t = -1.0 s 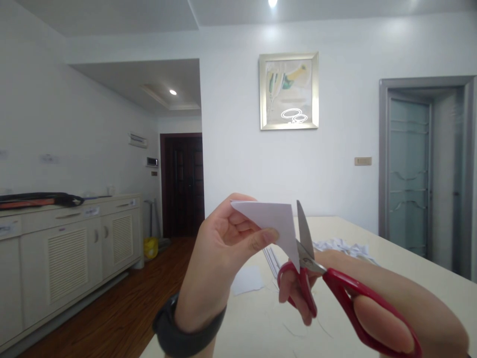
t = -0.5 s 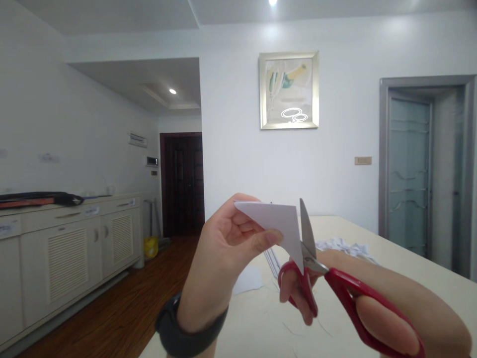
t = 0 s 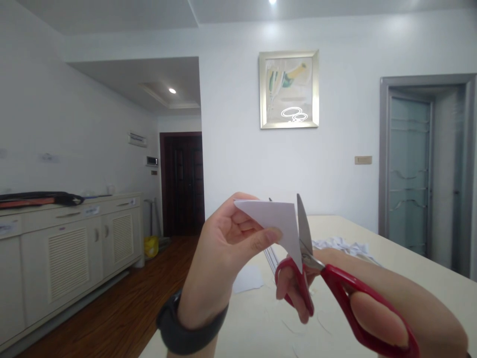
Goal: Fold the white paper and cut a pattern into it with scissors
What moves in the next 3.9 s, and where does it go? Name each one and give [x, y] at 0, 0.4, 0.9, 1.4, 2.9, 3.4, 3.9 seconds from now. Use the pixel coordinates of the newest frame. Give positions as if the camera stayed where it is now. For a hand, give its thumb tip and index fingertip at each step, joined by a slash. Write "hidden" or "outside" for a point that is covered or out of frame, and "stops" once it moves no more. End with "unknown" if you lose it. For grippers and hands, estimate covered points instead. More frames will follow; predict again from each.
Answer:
white folded paper: [279, 219] [278, 218] [275, 217] [275, 216] [269, 211] stops
left hand: [282, 230]/[269, 216] [281, 229]/[268, 216] [279, 230]/[268, 215] [280, 226]/[268, 214] [278, 220]/[267, 207] stops
right hand: [323, 329]/[303, 314] [322, 328]/[303, 315] [321, 335]/[300, 311] [356, 332]/[299, 318] [327, 317]/[300, 316] [369, 285]/[379, 355] unknown

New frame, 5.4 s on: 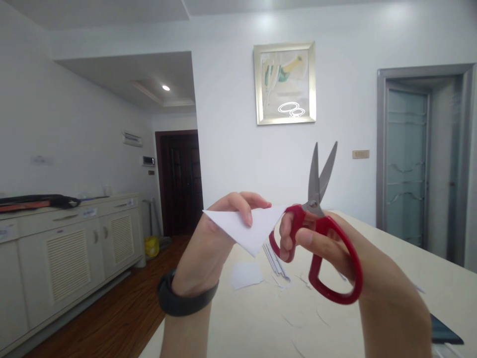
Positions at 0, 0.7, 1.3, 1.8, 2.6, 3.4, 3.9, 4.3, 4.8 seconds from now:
white folded paper: [248, 229] [253, 227] [246, 195] [249, 197] [268, 212] [259, 216] [266, 207] [271, 219] [275, 223]
red-handled scissors: [315, 212] [314, 208] [309, 253] [316, 255] [332, 205] [301, 228] [311, 221] [314, 216] [318, 217]
left hand: [253, 215]/[249, 230] [262, 219]/[259, 227] [249, 205]/[248, 210] [253, 206]/[251, 211] [273, 221]/[272, 223] [272, 226]/[274, 230] [279, 220]/[274, 225] [286, 231]/[286, 232] [286, 238]/[293, 231]
right hand: [286, 241]/[296, 252] [283, 225]/[288, 242] [332, 280]/[303, 293] [322, 267]/[311, 294] [288, 228]/[297, 227] [278, 236]/[281, 222] [280, 236]/[284, 224] [280, 235]/[286, 224] [284, 250]/[290, 230]

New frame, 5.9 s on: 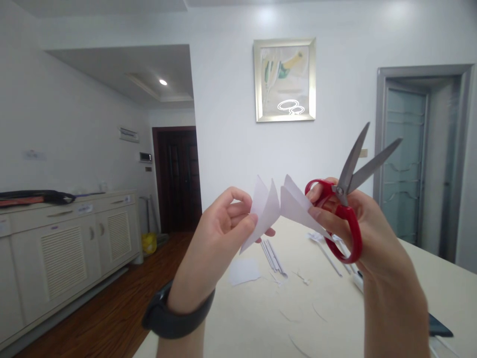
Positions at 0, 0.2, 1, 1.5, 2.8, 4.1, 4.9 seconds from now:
white folded paper: [279, 207] [278, 207] [286, 245] [275, 229] [260, 201] [283, 245] [286, 211]
red-handled scissors: [342, 198] [341, 200] [335, 202] [337, 197] [332, 198] [349, 196] [350, 194]
left hand: [261, 216]/[254, 215] [266, 219]/[261, 210] [283, 239]/[284, 219] [275, 219]/[271, 206] [266, 203]/[249, 185] [281, 232]/[280, 224] [245, 191]/[237, 180]
right hand: [306, 218]/[312, 205] [304, 220]/[311, 207] [303, 214]/[308, 213] [305, 207]/[310, 208] [296, 231]/[311, 216] [311, 212]/[320, 204] [312, 200]/[325, 202]

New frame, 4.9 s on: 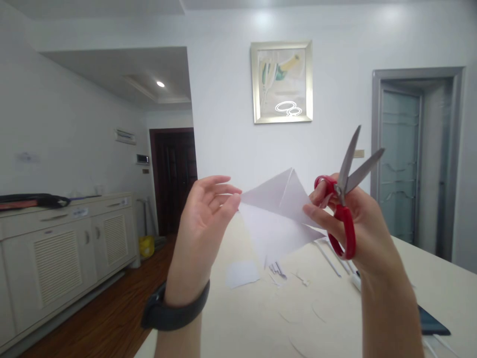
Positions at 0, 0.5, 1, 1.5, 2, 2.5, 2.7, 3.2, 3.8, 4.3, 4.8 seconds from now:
white folded paper: [278, 214] [277, 195] [273, 189] [271, 186] [265, 186] [235, 181] [237, 181] [245, 183] [259, 186] stops
red-handled scissors: [341, 197] [342, 192] [334, 191] [343, 190] [339, 188] [312, 247] [296, 246] [291, 242] [282, 229] stops
left hand: [237, 194]/[230, 183] [307, 252]/[297, 254] [261, 195]/[262, 207] [262, 195]/[256, 196] [264, 197]/[260, 218] [237, 196]/[233, 222] [240, 194]/[237, 215] [246, 198]/[244, 221] [254, 202]/[250, 231] stops
right hand: [305, 203]/[317, 204] [305, 195]/[320, 191] [298, 199]/[315, 197] [298, 195]/[314, 195] [297, 199]/[309, 198] [303, 267]/[294, 271] [293, 267]/[291, 277] [292, 262]/[298, 274] [285, 241]/[290, 269] [280, 237]/[276, 261] [283, 237]/[273, 261]

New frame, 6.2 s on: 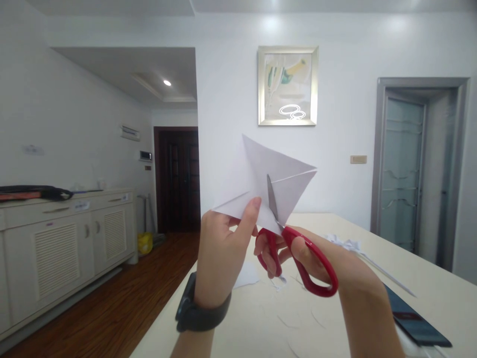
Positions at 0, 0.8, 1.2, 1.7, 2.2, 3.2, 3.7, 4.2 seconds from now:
left hand: [257, 204]/[258, 230] [257, 205]/[254, 235] [258, 205]/[254, 234] [259, 206]/[255, 234] [262, 207]/[261, 245] [262, 207]/[260, 243] [261, 208]/[260, 243] [262, 207]/[259, 237]
right hand: [281, 238]/[268, 264] [280, 240]/[280, 268] [280, 241]/[285, 268] [284, 239]/[282, 267] [276, 237]/[281, 261] [277, 233]/[274, 261] [276, 233]/[284, 267] [276, 232]/[284, 268]

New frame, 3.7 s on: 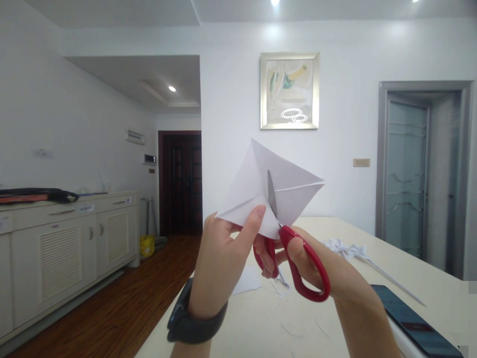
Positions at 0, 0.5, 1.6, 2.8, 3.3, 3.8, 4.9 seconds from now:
white folded paper: [268, 189] [269, 189] [269, 212] [270, 237] [270, 259] [276, 261] [278, 254]
red-handled scissors: [281, 229] [281, 228] [316, 202] [329, 206] [309, 230] [309, 233] [319, 232]
left hand: [262, 212]/[260, 247] [262, 211]/[259, 242] [262, 219]/[260, 223] [262, 222]/[261, 229] [271, 238]/[264, 251] [274, 244]/[273, 244] [274, 238]/[273, 235]
right hand: [276, 238]/[284, 273] [276, 237]/[284, 274] [297, 203]/[303, 228] [299, 219]/[310, 229] [290, 251]/[297, 246] [295, 242]/[309, 246] [304, 241]/[307, 241]

